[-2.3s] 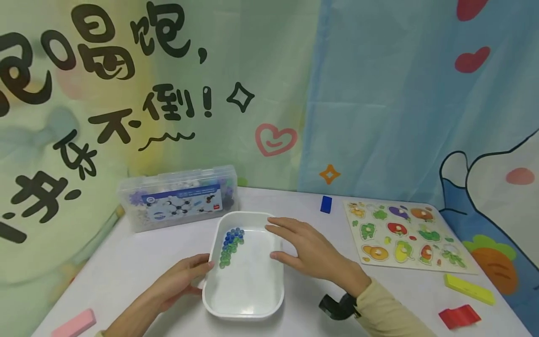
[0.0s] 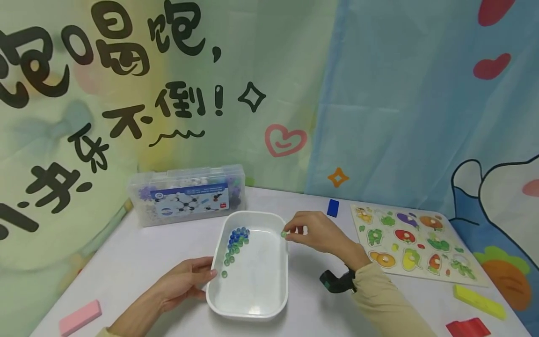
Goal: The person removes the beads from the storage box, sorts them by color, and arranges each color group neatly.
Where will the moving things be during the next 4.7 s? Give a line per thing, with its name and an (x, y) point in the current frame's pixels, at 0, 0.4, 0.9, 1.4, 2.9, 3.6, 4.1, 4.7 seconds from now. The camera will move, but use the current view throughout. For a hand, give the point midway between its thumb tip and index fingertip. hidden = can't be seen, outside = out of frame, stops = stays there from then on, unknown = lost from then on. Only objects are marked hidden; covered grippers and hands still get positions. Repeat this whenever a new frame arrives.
green glass bead: (284, 234) (303, 254) (300, 258) stops
green glass bead: hidden hidden hidden hidden hidden (225, 274) (241, 249) (303, 251)
right hand: (290, 235) (310, 252) (307, 257) (307, 257) (234, 268) (234, 272) (250, 249) (309, 249)

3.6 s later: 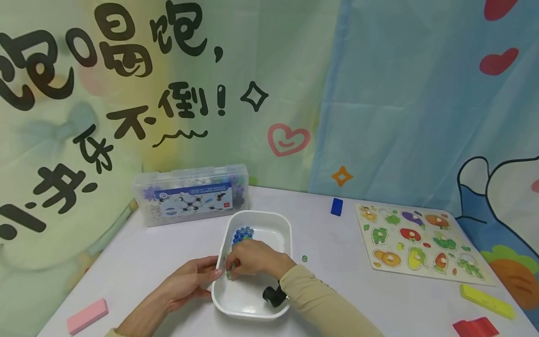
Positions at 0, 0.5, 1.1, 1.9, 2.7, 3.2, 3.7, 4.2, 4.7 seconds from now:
green glass bead: (229, 273) (245, 249) (307, 250) (311, 259) stops
right hand: (238, 271) (254, 248) (313, 248) (317, 256) (317, 257) (317, 252) (273, 233) (240, 255) (240, 264)

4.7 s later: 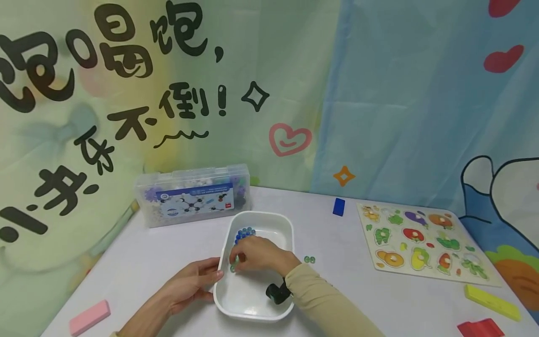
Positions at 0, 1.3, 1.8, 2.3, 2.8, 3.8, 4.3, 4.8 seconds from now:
green glass bead: hidden (253, 245) (324, 245) (318, 260) stops
right hand: (242, 265) (263, 245) (330, 243) (324, 257) (324, 258) (294, 232) (243, 248) (243, 260)

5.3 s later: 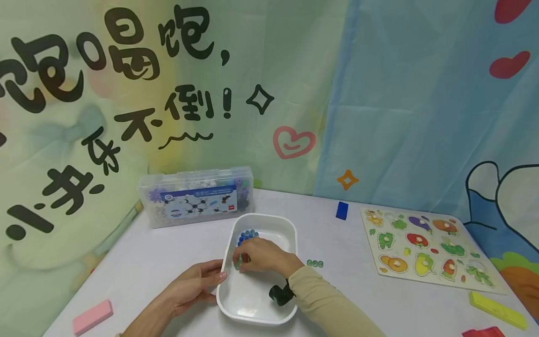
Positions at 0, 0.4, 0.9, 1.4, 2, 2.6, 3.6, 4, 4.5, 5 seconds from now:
green glass bead: hidden (239, 269) (241, 254) (319, 248) (327, 264) stops
right hand: (246, 264) (247, 266) (252, 253) (322, 247) (331, 262) (330, 263) (285, 234) (248, 247) (246, 256) (246, 259)

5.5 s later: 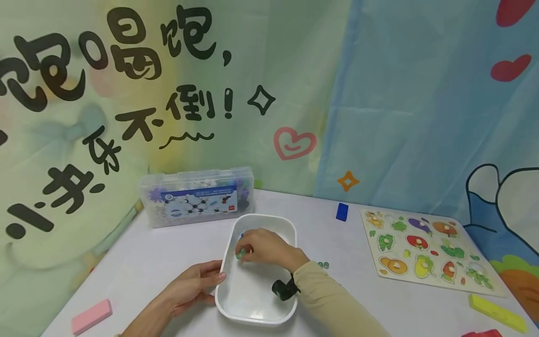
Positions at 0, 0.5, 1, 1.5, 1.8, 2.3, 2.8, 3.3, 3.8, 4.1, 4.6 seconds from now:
green glass bead: (239, 256) (300, 242) (332, 266) stops
green glass bead: hidden hidden hidden hidden hidden hidden hidden hidden (245, 255) (244, 253) (257, 238)
right hand: (248, 255) (304, 242) (337, 263) (336, 264) (336, 263) (306, 235) (251, 241) (251, 253) (253, 255) (252, 253) (265, 238)

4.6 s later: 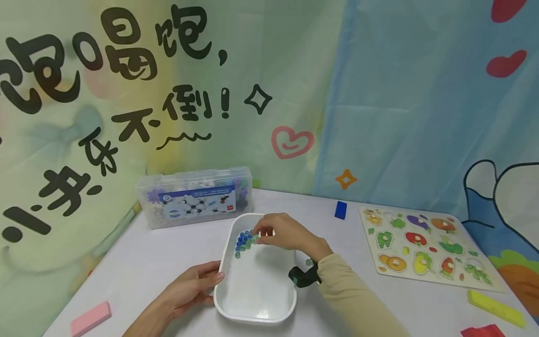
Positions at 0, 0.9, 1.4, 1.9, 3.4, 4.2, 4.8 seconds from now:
green glass bead: (256, 238) (337, 264) stops
green glass bead: hidden hidden hidden hidden hidden (240, 252) (312, 239)
right hand: (264, 238) (342, 260) (341, 262) (340, 262) (247, 252) (249, 252) (317, 240)

